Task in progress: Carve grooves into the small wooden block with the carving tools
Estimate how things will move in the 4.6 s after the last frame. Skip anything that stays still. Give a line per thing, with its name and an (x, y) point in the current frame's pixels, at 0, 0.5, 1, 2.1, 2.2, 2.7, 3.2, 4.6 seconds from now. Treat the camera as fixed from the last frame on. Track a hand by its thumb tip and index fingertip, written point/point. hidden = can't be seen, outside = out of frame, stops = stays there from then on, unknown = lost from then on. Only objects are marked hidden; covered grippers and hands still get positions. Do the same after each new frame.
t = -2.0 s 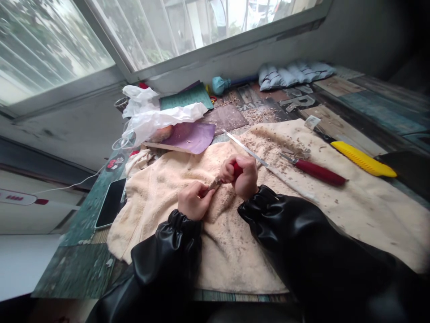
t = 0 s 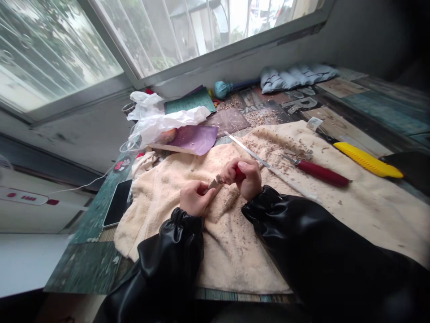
small wooden block: (214, 183) (215, 183) (215, 183) (215, 182) (214, 182) (212, 181) (209, 180) (220, 194)
red-handled carving knife: (236, 174) (238, 178) (240, 180) (239, 174) (240, 178) (232, 176) (236, 191) (246, 202)
left hand: (214, 189)/(210, 191) (215, 190)/(210, 191) (214, 189)/(210, 191) (215, 189)/(210, 191) (214, 188)/(209, 190) (212, 187)/(208, 188) (210, 184)/(204, 186) (228, 201)/(220, 191)
right hand: (236, 164)/(225, 170) (237, 168)/(225, 164) (238, 168)/(227, 165) (249, 164)/(238, 178) (249, 163)/(236, 174) (232, 168)/(230, 178) (236, 199)/(232, 193) (241, 207)/(240, 205)

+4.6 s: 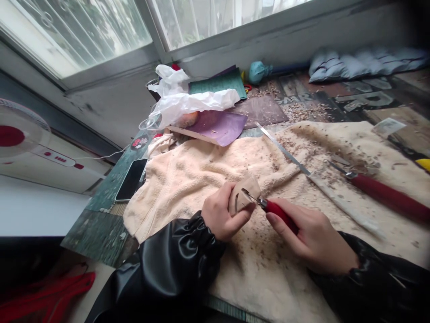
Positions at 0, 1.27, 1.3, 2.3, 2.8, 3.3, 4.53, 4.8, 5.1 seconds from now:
red-handled carving knife: (275, 212) (281, 213) (281, 213) (278, 209) (279, 210) (280, 211) (284, 217) (283, 213) (277, 216)
left hand: (252, 205)/(243, 192) (254, 207)/(244, 187) (254, 208)/(244, 187) (252, 202)/(239, 183) (257, 204)/(242, 185) (257, 206)/(246, 189) (260, 212)/(247, 188) (259, 209)/(247, 188) (259, 208)/(245, 187)
right hand: (269, 216)/(266, 213) (272, 214)/(272, 225) (272, 214)/(273, 225) (269, 211)/(265, 213) (269, 210)/(266, 217) (270, 213)/(266, 219) (270, 215)/(282, 236) (272, 214)/(278, 232) (268, 213)/(272, 231)

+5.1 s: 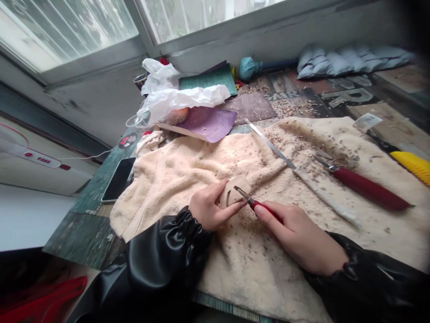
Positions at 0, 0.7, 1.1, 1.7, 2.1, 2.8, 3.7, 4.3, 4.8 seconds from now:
small wooden block: (234, 192) (237, 199) (239, 199) (233, 196) (229, 189) (234, 197) (226, 187) (230, 189) (231, 193)
red-handled carving knife: (263, 210) (276, 211) (278, 213) (278, 214) (274, 210) (274, 214) (270, 205) (266, 210) (268, 212)
left hand: (246, 203)/(233, 183) (250, 213)/(240, 186) (250, 217)/(242, 187) (242, 215)/(245, 191) (232, 199)/(241, 189) (247, 214)/(238, 183) (241, 198)/(233, 183) (243, 203)/(229, 177) (244, 206)/(234, 180)
right hand: (254, 208)/(259, 225) (263, 214)/(273, 230) (266, 214)/(275, 233) (267, 216)/(278, 236) (262, 213)/(262, 222) (262, 218)/(268, 234) (259, 213)/(256, 209) (255, 214)/(253, 218) (256, 214)/(257, 225)

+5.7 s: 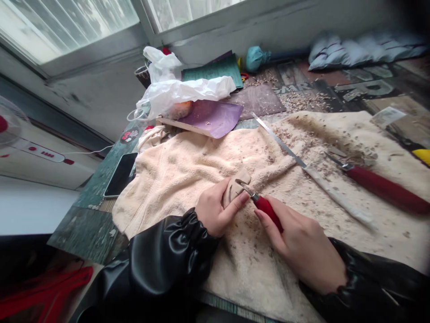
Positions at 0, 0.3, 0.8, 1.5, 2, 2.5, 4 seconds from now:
small wooden block: (236, 186) (228, 176) (232, 188) (233, 189) (241, 197) stops
red-handled carving knife: (265, 207) (268, 210) (271, 209) (274, 209) (280, 213) (272, 213) (279, 210)
left hand: (246, 193)/(241, 190) (231, 183)/(238, 187) (247, 198)/(244, 183) (247, 199)/(244, 183) (253, 213)/(245, 183) (251, 208)/(239, 179) (250, 207)/(235, 178)
right hand: (260, 213)/(259, 204) (260, 211)/(257, 213) (268, 212)/(258, 214) (267, 213)/(259, 217) (269, 214)/(273, 228) (265, 215)/(260, 219) (270, 212)/(267, 222)

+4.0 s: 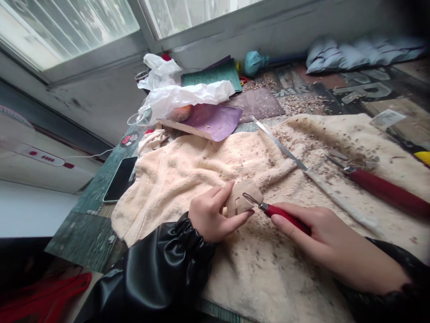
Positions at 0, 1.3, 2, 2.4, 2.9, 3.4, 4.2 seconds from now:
small wooden block: (243, 198) (238, 194) (236, 193) (236, 198) (237, 199) (238, 200) (219, 192)
red-handled carving knife: (282, 215) (277, 215) (280, 210) (274, 216) (269, 218) (267, 219) (289, 212)
left hand: (252, 212)/(236, 182) (245, 206)/(229, 180) (242, 205)/(227, 182) (244, 212)/(230, 190) (244, 213)/(230, 196) (245, 213)/(231, 198) (244, 199)/(223, 194)
right hand: (272, 218)/(269, 227) (267, 217)/(265, 223) (272, 217)/(269, 208) (266, 223)/(263, 216) (263, 222)/(260, 217) (261, 223)/(258, 217) (278, 219)/(274, 202)

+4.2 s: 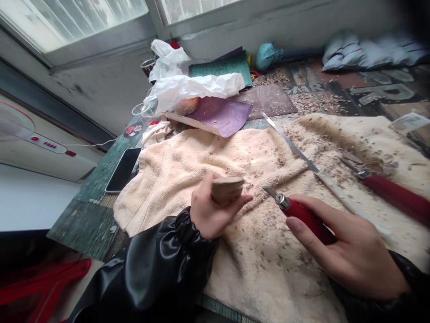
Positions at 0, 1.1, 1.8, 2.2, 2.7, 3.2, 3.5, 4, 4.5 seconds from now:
small wooden block: (227, 189) (248, 201) (247, 200) (249, 203) (248, 201) (250, 205) (247, 200) stops
red-handled carving knife: (301, 214) (293, 216) (289, 218) (291, 222) (288, 220) (292, 223) (287, 219) (291, 218) (290, 214)
left hand: (253, 198)/(230, 192) (271, 220)/(258, 210) (269, 211)/(255, 211) (274, 219)/(256, 217) (271, 213)/(255, 214) (273, 219)/(257, 219) (269, 214)/(256, 215) (272, 219)/(255, 212) (265, 217)/(252, 207)
right hand: (288, 221)/(285, 203) (282, 220)/(275, 216) (278, 221)/(271, 218) (279, 225)/(272, 225) (277, 223)/(272, 220) (279, 227)/(273, 225) (277, 222)/(270, 218) (280, 221)/(271, 217) (280, 218)/(273, 216)

